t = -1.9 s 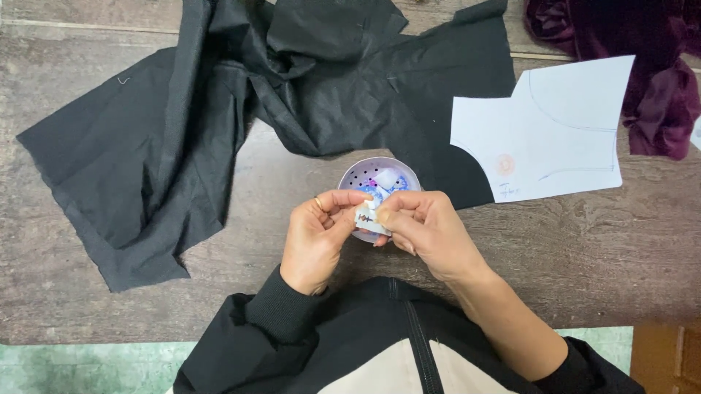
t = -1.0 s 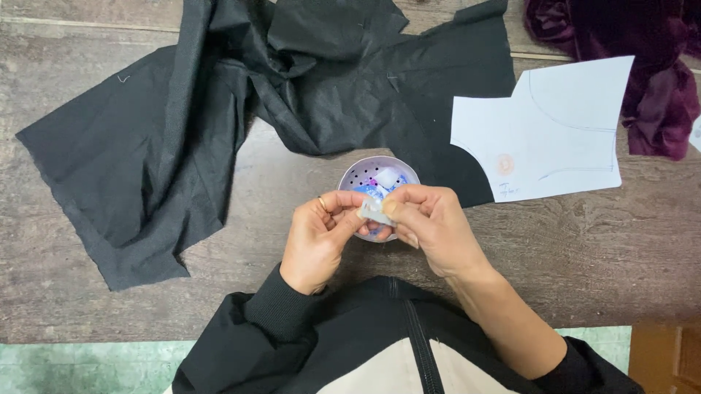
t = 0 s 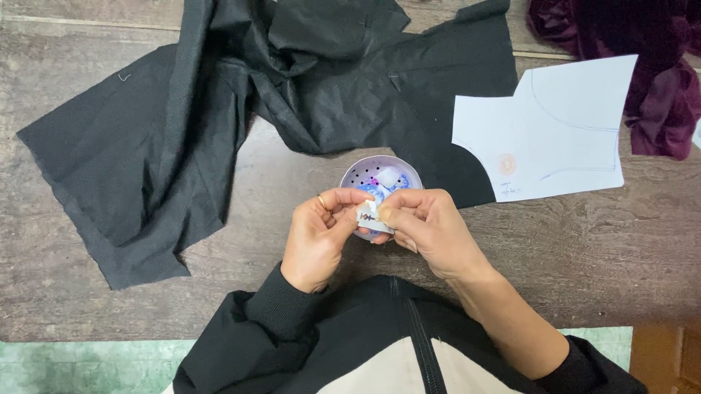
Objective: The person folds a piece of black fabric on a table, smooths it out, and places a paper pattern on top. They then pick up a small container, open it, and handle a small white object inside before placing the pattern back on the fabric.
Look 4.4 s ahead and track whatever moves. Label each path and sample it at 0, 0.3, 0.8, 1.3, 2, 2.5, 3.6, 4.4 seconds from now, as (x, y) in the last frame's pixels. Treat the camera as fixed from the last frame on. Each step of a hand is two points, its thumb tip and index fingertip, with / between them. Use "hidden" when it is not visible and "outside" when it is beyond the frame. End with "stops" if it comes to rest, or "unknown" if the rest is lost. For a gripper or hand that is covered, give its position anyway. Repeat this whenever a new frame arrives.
razor blade: (373, 219) (374, 218) (374, 217) (375, 217) (395, 185) (385, 206) (375, 214) (375, 214)
right hand: (382, 215)/(376, 219) (380, 215)/(372, 218) (384, 214)/(377, 217) (383, 212)/(374, 213) (410, 191)/(408, 194) (392, 203)/(384, 210) (383, 211)/(375, 217) (384, 210)/(376, 214)

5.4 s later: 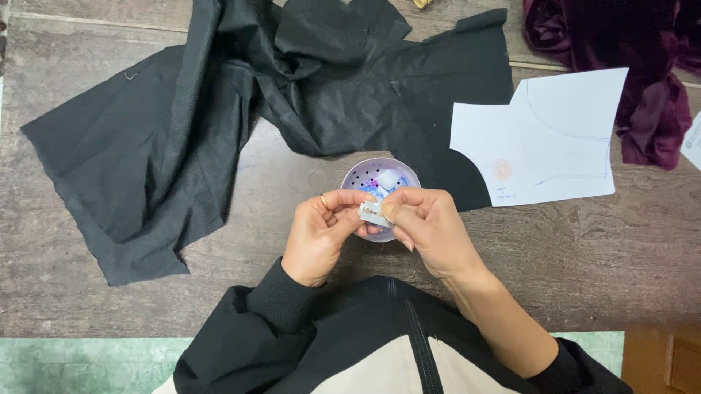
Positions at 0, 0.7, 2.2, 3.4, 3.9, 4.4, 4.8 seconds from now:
round container with perforated lilac top: (381, 194) (381, 194) (381, 194) (386, 202) (331, 180) stops
razor blade: (375, 213) (375, 213) (376, 210) hidden (353, 191) stops
small white tailor's chalk: (368, 204) (369, 202) (370, 201) hidden hidden (596, 200) (586, 190)
left hand: (368, 209)/(373, 197) (369, 210)/(374, 198) (370, 206)/(373, 195) (397, 243)/(402, 161) (338, 228)/(346, 140) (453, 227)/(453, 210) (464, 216)/(461, 206)
right hand: (382, 211)/(374, 215) (383, 211)/(375, 213) (386, 207)/(377, 211) (467, 189)/(460, 195) (538, 231)/(530, 231) (604, 192)/(601, 194) (586, 187)/(586, 188)

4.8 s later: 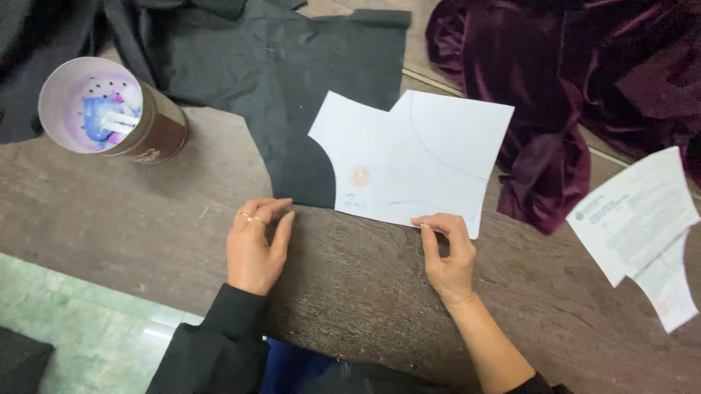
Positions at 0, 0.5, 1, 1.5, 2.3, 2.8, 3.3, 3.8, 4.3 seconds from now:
small white tailor's chalk: (424, 225) (430, 218) (430, 218) (438, 217) (451, 215) (455, 218) (452, 218) (445, 217) (495, 200)
white paper pattern with blue curves and red stamp: (411, 162) (411, 162) (411, 162) (448, 177) (441, 178) (451, 182) (428, 175) (410, 172) (428, 193)
left hand: (289, 213)/(289, 201) (298, 140)/(302, 134) (325, 132)/(320, 129) (416, 220)/(409, 226) (375, 187)/(372, 193) (398, 200)/(398, 204) (346, 148)/(350, 154) (322, 140)/(329, 146) (380, 189)/(394, 189)
right hand: (425, 222)/(424, 223) (432, 221)/(427, 222) (433, 221)/(427, 220) (441, 227)/(443, 231) (452, 220)/(453, 217) (458, 223)/(458, 220) (455, 222)/(455, 218) (450, 218)/(449, 216) (498, 202)/(497, 204)

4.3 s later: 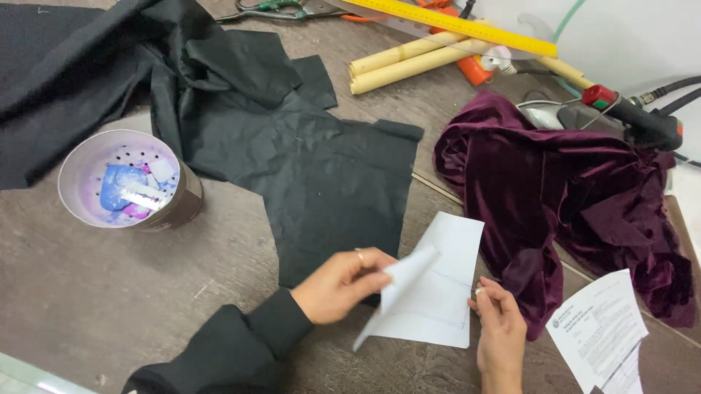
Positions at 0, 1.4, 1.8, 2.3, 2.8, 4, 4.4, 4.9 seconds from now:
small white tailor's chalk: (480, 291) hidden (469, 261) (452, 264) (452, 266) (462, 272) (463, 268) (465, 265)
white paper pattern with blue curves and red stamp: (430, 285) (426, 274) (400, 233) (393, 248) (401, 253) (411, 251) stops
left hand: (389, 277)/(401, 278) (369, 230)/(380, 232) (324, 196)/(333, 204) (306, 207)/(291, 224) (321, 291)/(327, 271) (304, 278)/(313, 257) (307, 272)/(316, 255) (306, 270)/(317, 249)
right hand: (482, 294)/(481, 295) (451, 272)/(446, 253) (469, 265)/(463, 263) (453, 269)/(457, 266) (453, 270)/(455, 269) (465, 276)/(467, 272) (465, 269)/(469, 265) (466, 268)/(468, 265)

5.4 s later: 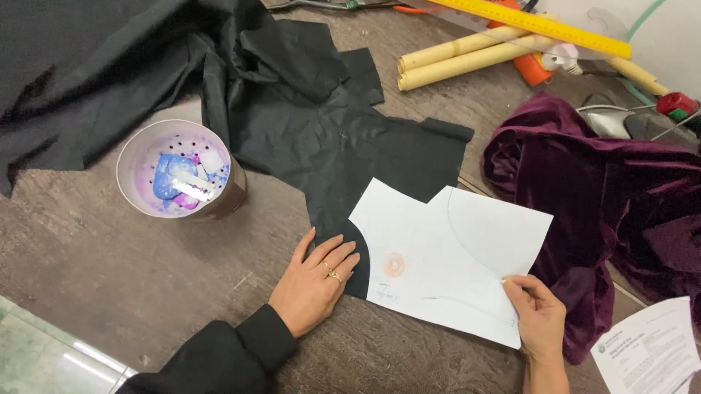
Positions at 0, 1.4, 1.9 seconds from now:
small white tailor's chalk: (505, 280) (523, 283) (513, 295)
left hand: (347, 276)/(358, 256) (364, 288)/(374, 280) (369, 287)/(373, 279)
right hand: (508, 286)/(508, 283) (527, 287)/(529, 287) (516, 298)/(523, 296)

